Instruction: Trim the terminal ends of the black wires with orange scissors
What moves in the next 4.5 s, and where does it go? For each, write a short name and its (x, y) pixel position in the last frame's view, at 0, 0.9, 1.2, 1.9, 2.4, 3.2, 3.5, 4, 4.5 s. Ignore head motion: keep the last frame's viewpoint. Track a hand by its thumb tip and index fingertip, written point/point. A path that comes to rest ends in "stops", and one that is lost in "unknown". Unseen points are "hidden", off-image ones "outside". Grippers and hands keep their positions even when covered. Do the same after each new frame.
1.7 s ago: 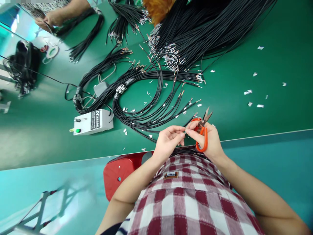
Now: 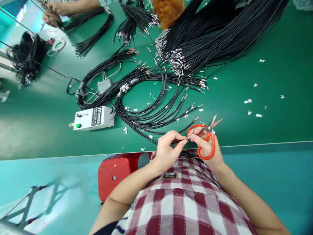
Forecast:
orange-handled scissors: (206, 135) (207, 136) (203, 138) (195, 138) (194, 139) (234, 116) (238, 120) (237, 120) (213, 135)
black wire: (180, 141) (180, 141) (181, 140) (173, 139) (172, 139) (173, 111) (178, 118) stops
black wire: (188, 127) (188, 127) (188, 127) (188, 127) (188, 127) (188, 127) (188, 127) (188, 148) (194, 144)
left hand: (187, 140)/(185, 143) (186, 138)/(187, 137) (182, 139)/(191, 133) (178, 132)/(180, 129) (180, 134)/(182, 130) (179, 107)/(176, 93) (179, 144)/(189, 137) (192, 151)/(195, 150) (191, 143)/(192, 143)
right hand: (191, 135)/(195, 136) (189, 135)/(197, 137) (186, 136)/(194, 140) (188, 138)/(197, 139) (187, 139)/(197, 141) (251, 103)/(224, 116) (251, 111)/(228, 124) (247, 111)/(225, 124) (198, 135)/(199, 138)

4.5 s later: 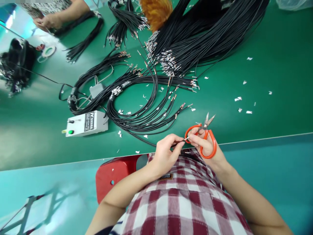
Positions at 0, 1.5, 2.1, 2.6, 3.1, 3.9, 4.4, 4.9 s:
orange-handled scissors: (203, 134) (192, 147) (192, 145) (194, 149) (201, 133) (208, 130) (194, 135) (192, 134)
black wire: (176, 145) (161, 140) (161, 139) (159, 137) (169, 138) (169, 136) (173, 135) (162, 135)
left hand: (183, 143)/(184, 143) (177, 137)/(179, 139) (177, 137)/(178, 139) (175, 134)/(175, 135) (179, 137)/(181, 138) (184, 135)/(178, 137) (182, 136)/(180, 138) (176, 129)/(176, 129)
right hand: (189, 135)/(190, 137) (178, 146)/(191, 150) (179, 146)/(196, 151) (182, 149)/(191, 154) (181, 133)/(191, 134) (194, 126)/(197, 124) (184, 135)/(187, 135) (185, 135)/(193, 130)

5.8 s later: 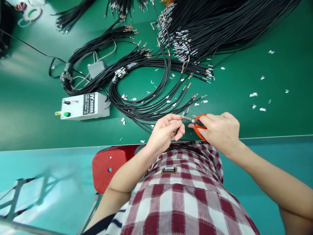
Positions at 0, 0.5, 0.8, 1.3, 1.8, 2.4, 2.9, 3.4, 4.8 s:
orange-handled scissors: (197, 123) (220, 123) (223, 125) (225, 127) (226, 130) (226, 129) (225, 131) (221, 130) (205, 150)
black wire: (176, 131) (188, 131) (193, 133) (199, 133) (201, 133) (201, 133) (203, 133) (200, 133) (194, 132)
left hand: (185, 120)/(180, 119) (196, 126)/(193, 128) (199, 131)/(196, 133) (204, 131)/(200, 130) (207, 132)/(198, 131) (206, 131)/(202, 131) (206, 130)/(198, 132) (202, 129)/(196, 130) (194, 125)/(188, 127)
right hand: (192, 123)/(202, 124) (203, 122)/(206, 125) (203, 128)/(209, 128) (205, 129)/(212, 129) (207, 129)/(211, 129) (207, 128)/(211, 130) (205, 129)/(211, 131) (201, 128)/(207, 129) (199, 138)/(198, 158)

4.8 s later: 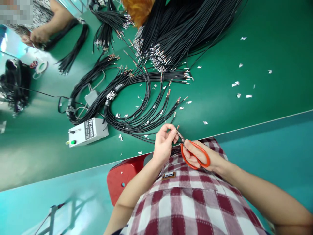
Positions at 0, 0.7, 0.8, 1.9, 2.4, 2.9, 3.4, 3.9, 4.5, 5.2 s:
orange-handled scissors: (192, 150) (223, 120) (224, 110) (215, 122) (200, 129) (196, 131) (196, 131) (197, 131) (200, 131) (192, 141)
black wire: (174, 136) (166, 117) (167, 116) (168, 124) stops
black wire: hidden (177, 139) (177, 139) (177, 140) (174, 137) (167, 138) (165, 138) (166, 139) (158, 134) (158, 139)
left hand: (177, 129)/(175, 131) (161, 98)/(169, 106) (149, 82)/(164, 88) (186, 140)/(187, 140) (179, 138)/(183, 138) (177, 137)/(178, 140) (177, 135)/(177, 139) (177, 135)/(178, 139) (174, 131)/(174, 131) (174, 132)/(174, 135)
right hand: (183, 141)/(189, 159) (227, 109)/(213, 126) (230, 102)/(215, 118) (203, 119)/(203, 123) (185, 131)/(188, 134) (182, 133)/(186, 132) (181, 133)/(185, 131) (181, 132)/(188, 130) (184, 133)/(190, 132) (177, 144)/(191, 148)

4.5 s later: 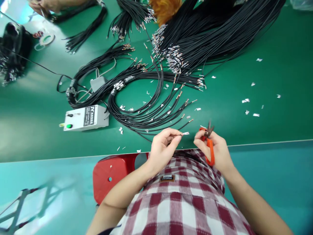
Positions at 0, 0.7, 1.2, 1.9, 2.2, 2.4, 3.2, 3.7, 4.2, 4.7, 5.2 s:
orange-handled scissors: (208, 141) (198, 149) (197, 149) (197, 152) (199, 152) (202, 154) (201, 136) (202, 133) (210, 135) (205, 134) (205, 134)
black wire: (172, 137) (170, 142) (171, 143) (171, 141) (172, 140) (165, 132) (172, 141) (174, 144) (175, 138) stops
left hand: (183, 136)/(183, 135) (182, 137)/(181, 140) (182, 137)/(181, 140) (182, 136)/(180, 137) (181, 136)/(180, 138) (176, 130)/(175, 133) (181, 137)/(179, 136) (185, 138)/(184, 145) (187, 136)/(181, 138) (187, 137)/(189, 134) (189, 136)/(188, 136)
right hand: (192, 139)/(196, 140) (183, 149)/(194, 155) (181, 148)/(195, 155) (186, 148)/(194, 151) (187, 147)/(197, 150) (190, 150)/(199, 154) (182, 135)/(190, 135) (186, 129)/(194, 131) (192, 134)/(198, 134) (188, 135)/(195, 134) (188, 135)/(196, 135)

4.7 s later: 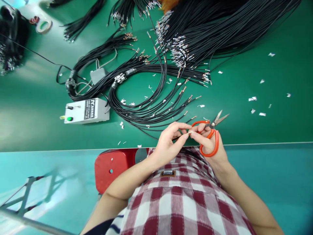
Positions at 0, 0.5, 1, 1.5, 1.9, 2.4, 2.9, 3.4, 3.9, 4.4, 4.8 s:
orange-handled scissors: (209, 132) (209, 132) (210, 132) (210, 133) (211, 133) (202, 159) (202, 155) stops
left hand: (190, 134)/(192, 131) (192, 134)/(191, 134) (189, 129)/(186, 130) (187, 131)/(188, 127) (187, 132)/(185, 133) (188, 129)/(184, 132) (187, 129)/(182, 132) (184, 135)/(184, 135) (185, 131)/(183, 134) stops
right hand: (191, 132)/(198, 131) (191, 133)/(199, 132) (191, 132)/(199, 132) (191, 132)/(200, 133) (191, 132)/(200, 133) (197, 154)/(195, 169) (198, 148)/(198, 168) (197, 147)/(200, 166) (197, 149)/(201, 168) (194, 148)/(199, 168) (193, 146)/(199, 167)

